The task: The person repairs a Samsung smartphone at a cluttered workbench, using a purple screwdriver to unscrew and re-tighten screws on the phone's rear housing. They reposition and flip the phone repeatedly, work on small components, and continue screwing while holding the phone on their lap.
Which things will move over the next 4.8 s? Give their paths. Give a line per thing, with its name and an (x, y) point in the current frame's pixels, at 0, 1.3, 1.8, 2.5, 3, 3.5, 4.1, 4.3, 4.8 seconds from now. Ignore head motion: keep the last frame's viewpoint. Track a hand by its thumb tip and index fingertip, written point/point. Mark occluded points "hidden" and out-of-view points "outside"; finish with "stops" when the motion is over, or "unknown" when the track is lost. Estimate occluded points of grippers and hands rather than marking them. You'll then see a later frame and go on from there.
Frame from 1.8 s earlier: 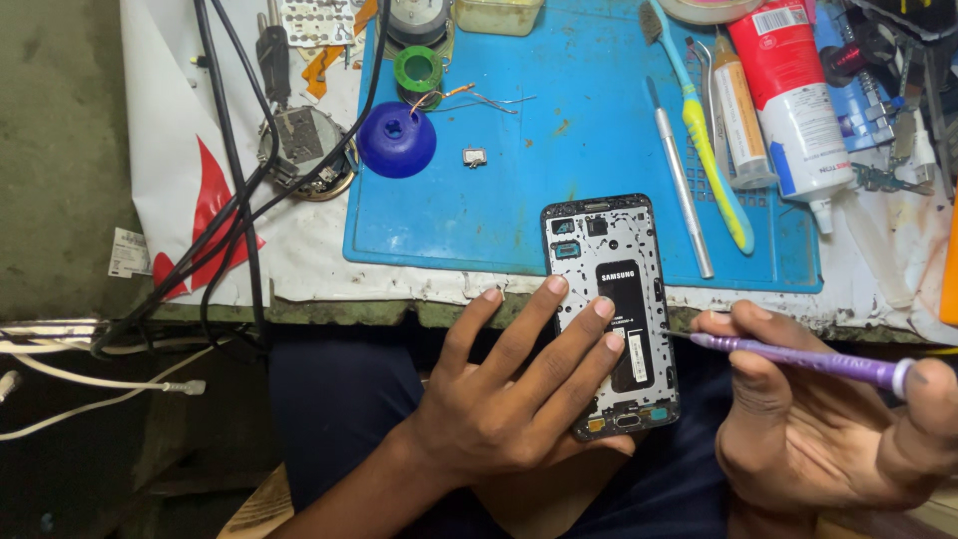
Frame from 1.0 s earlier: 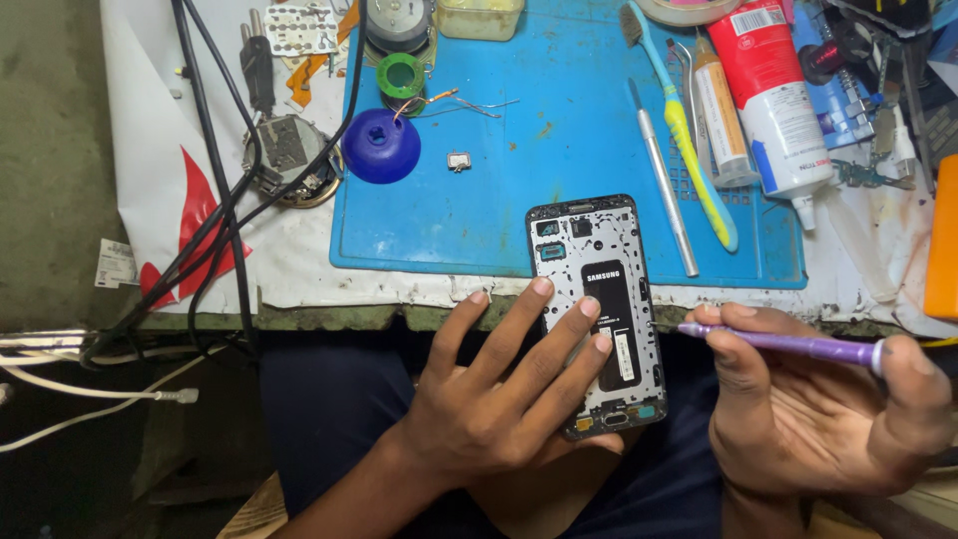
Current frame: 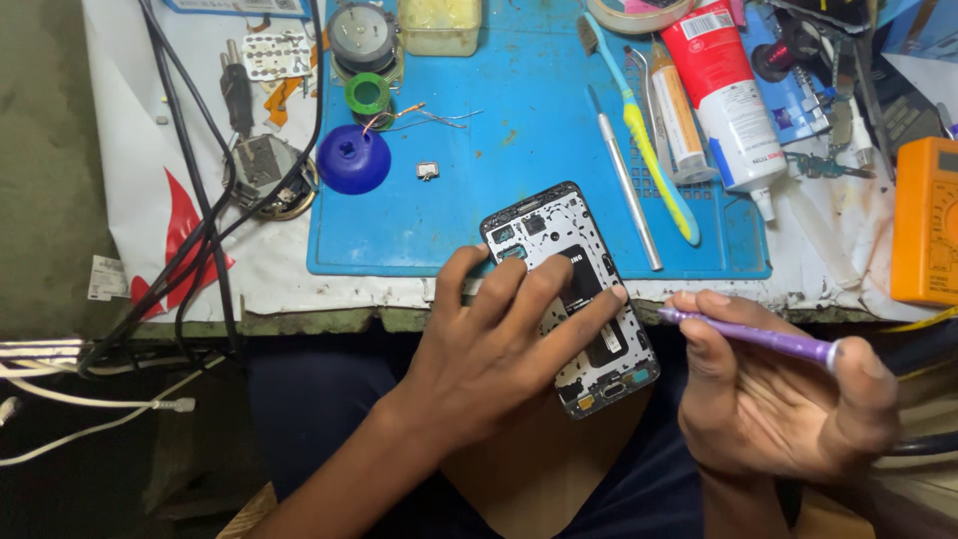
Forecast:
purple precision screwdriver: (744, 332) (725, 319) (723, 282) (690, 283) (703, 251) (696, 269) (709, 256) (703, 276) (697, 272)
left hand: (567, 338)/(614, 294) (542, 347)/(613, 282) (565, 453)/(584, 265) (593, 431)/(571, 269) (591, 425)/(570, 270) (592, 423)/(573, 271) (602, 417)/(569, 272) stops
right hand: (703, 318)/(844, 348) (688, 304)/(805, 331) (677, 290)/(810, 280) (647, 285)/(764, 240) (652, 279)/(775, 220) (647, 280)/(777, 228) (680, 282)/(782, 222) (667, 288)/(771, 247) (671, 287)/(747, 221)

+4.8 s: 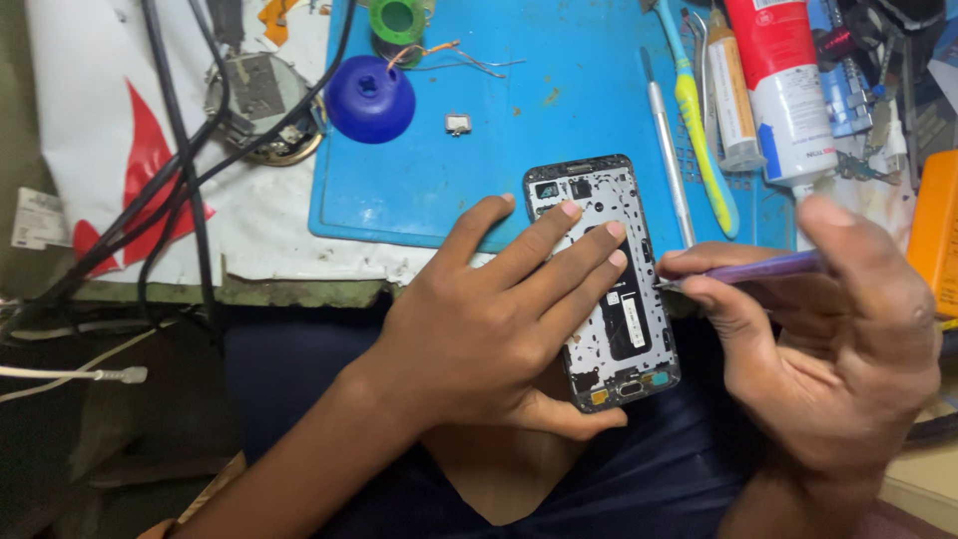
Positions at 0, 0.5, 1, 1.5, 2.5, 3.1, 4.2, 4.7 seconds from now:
opened Samsung smartphone: (602, 283) (601, 283) (602, 283) (591, 275) (638, 323) (622, 406) (612, 447) (606, 445)
purple precision screwdriver: (751, 269) (756, 260) (756, 277) (834, 285) (787, 412) (756, 482) (785, 494) (802, 510)
left hand: (624, 419)/(604, 256) (630, 412)/(602, 258) (632, 409)/(604, 255) (609, 391)/(601, 263) (619, 387)/(575, 226) (578, 435)/(622, 408) (601, 479)/(624, 431) (590, 460)/(604, 427)
right hand: (713, 282)/(826, 220) (722, 258)/(812, 220) (705, 274)/(807, 243) (781, 279)/(831, 217) (710, 368)/(729, 317) (686, 425)/(694, 382) (665, 450)/(673, 398) (658, 438)/(669, 402)

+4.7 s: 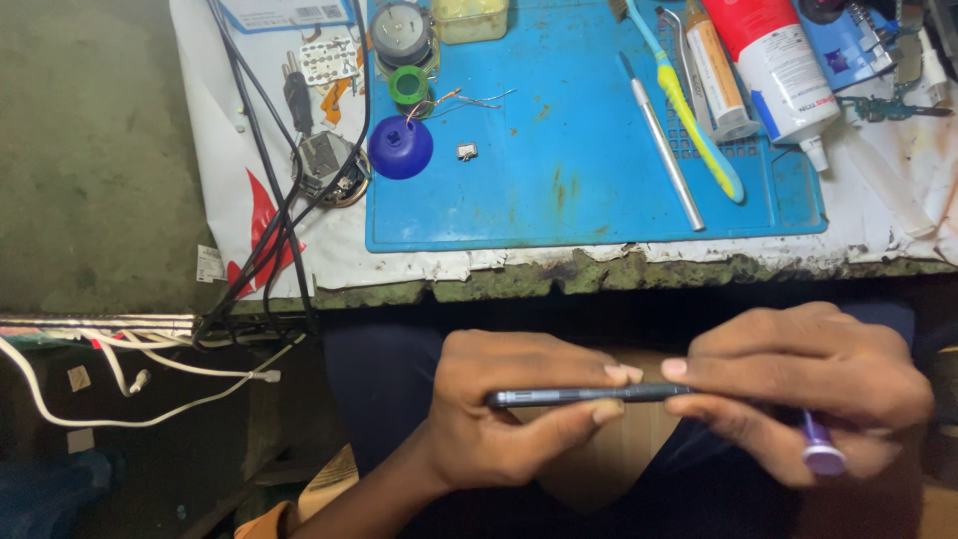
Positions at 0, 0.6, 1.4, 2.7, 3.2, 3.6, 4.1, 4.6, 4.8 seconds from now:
opened Samsung smartphone: (621, 394) (620, 374) (594, 336) (567, 311) (578, 347) (601, 372) (599, 363) (602, 367) (610, 382)
purple precision screwdriver: (817, 440) (783, 338) (915, 288) (635, 361) (641, 403) (697, 460) (709, 408) (701, 409) (703, 417)
left hand: (606, 406)/(614, 376) (572, 333)/(599, 310) (562, 312)/(570, 287) (548, 314)/(543, 280) (563, 354)/(554, 316) (581, 380)/(575, 337) (570, 371)/(562, 313) (581, 386)/(585, 331) (585, 398)/(610, 366)
right hand: (677, 388)/(678, 352) (683, 322)/(664, 317) (902, 270)/(866, 239) (624, 361)/(629, 322) (619, 416)/(650, 415) (672, 478)/(674, 442) (684, 412)/(701, 367) (720, 445)/(714, 378) (684, 435)/(716, 395)

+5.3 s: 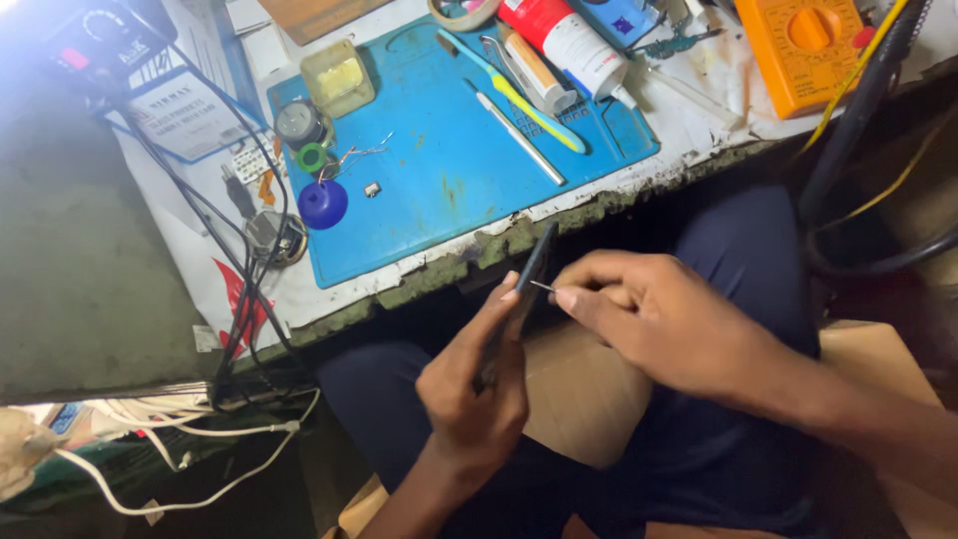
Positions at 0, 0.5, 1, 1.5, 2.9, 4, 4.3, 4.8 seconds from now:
opened Samsung smartphone: (516, 307) (545, 328) (596, 392) (609, 393) (611, 365) (464, 154) stops
purple precision screwdriver: (587, 299) (617, 333) (727, 354) (720, 380) (722, 306) (640, 109) (600, 156) (602, 176)
left hand: (510, 325)/(502, 285) (542, 349)/(526, 318) (600, 410)/(585, 383) (598, 409)/(591, 375) (555, 331)/(580, 329) (396, 119)/(393, 107) (358, 201)/(363, 194) (356, 208)/(356, 195)
right hand: (560, 305)/(554, 315) (613, 347)/(616, 311) (685, 389)/(669, 332) (659, 388)/(644, 347) (693, 328)/(664, 306) (610, 116)/(615, 111) (554, 143)/(560, 148) (554, 160)/(551, 160)

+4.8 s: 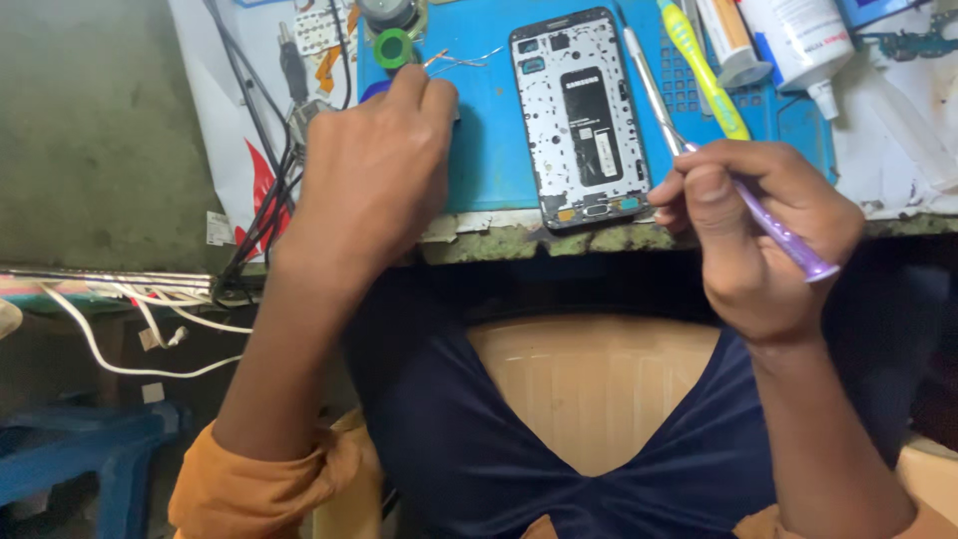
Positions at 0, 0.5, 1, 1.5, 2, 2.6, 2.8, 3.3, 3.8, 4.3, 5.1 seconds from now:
purple precision screwdriver: (756, 213) (733, 211) (609, 134) (560, 126) (553, 127) (853, 99) (806, 129) (788, 131) stops
left hand: (422, 136)/(428, 121) (470, 154)/(453, 152) (431, 149)/(444, 120) (424, 132)/(433, 112) (427, 133)/(432, 111) (579, 240)/(556, 175) (611, 253)/(611, 177) (598, 230)/(608, 177) stops
right hand: (703, 172)/(692, 164) (687, 197)/(700, 149) (535, 124)/(542, 129) (503, 129)/(514, 129) (500, 133)/(508, 133) (786, 90)/(783, 115) (742, 115)/(743, 143) (713, 120)/(723, 140) stops

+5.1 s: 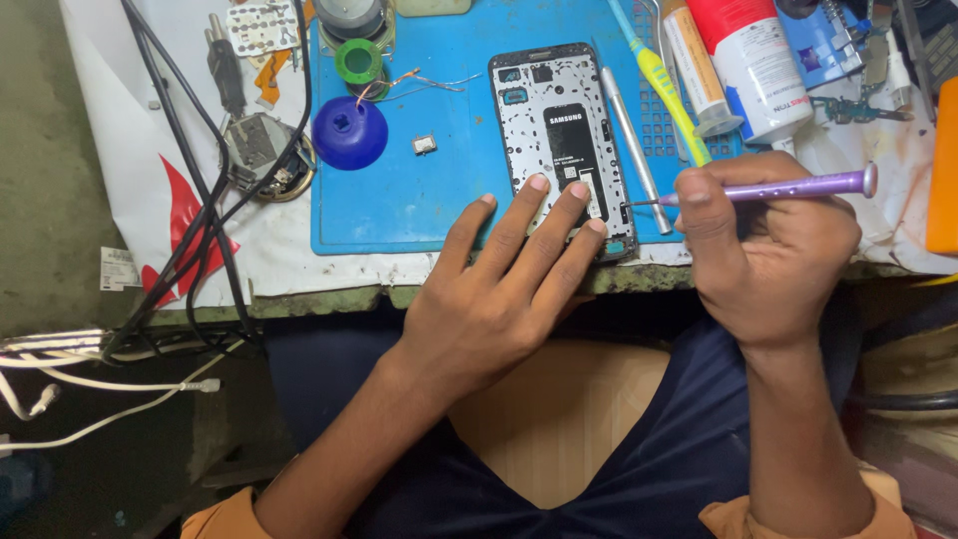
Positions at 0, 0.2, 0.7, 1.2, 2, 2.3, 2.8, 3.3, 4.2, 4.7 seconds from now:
purple precision screwdriver: (757, 192) (751, 199) (704, 197) (675, 144) (674, 148) (672, 155) (700, 140) (675, 151) (685, 157) (680, 158)
left hand: (574, 272)/(587, 221) (576, 274)/(589, 222) (576, 271)/(588, 219) (572, 268)/(587, 218) (571, 256)/(596, 194) stops
right hand: (695, 175)/(698, 186) (676, 175)/(690, 187) (628, 188)/(662, 188) (648, 177)/(701, 76) (636, 159)/(705, 45) (632, 180)/(703, 93) (629, 163)/(721, 66) (632, 169)/(702, 74) (635, 149)/(722, 75) (654, 171)/(713, 97)

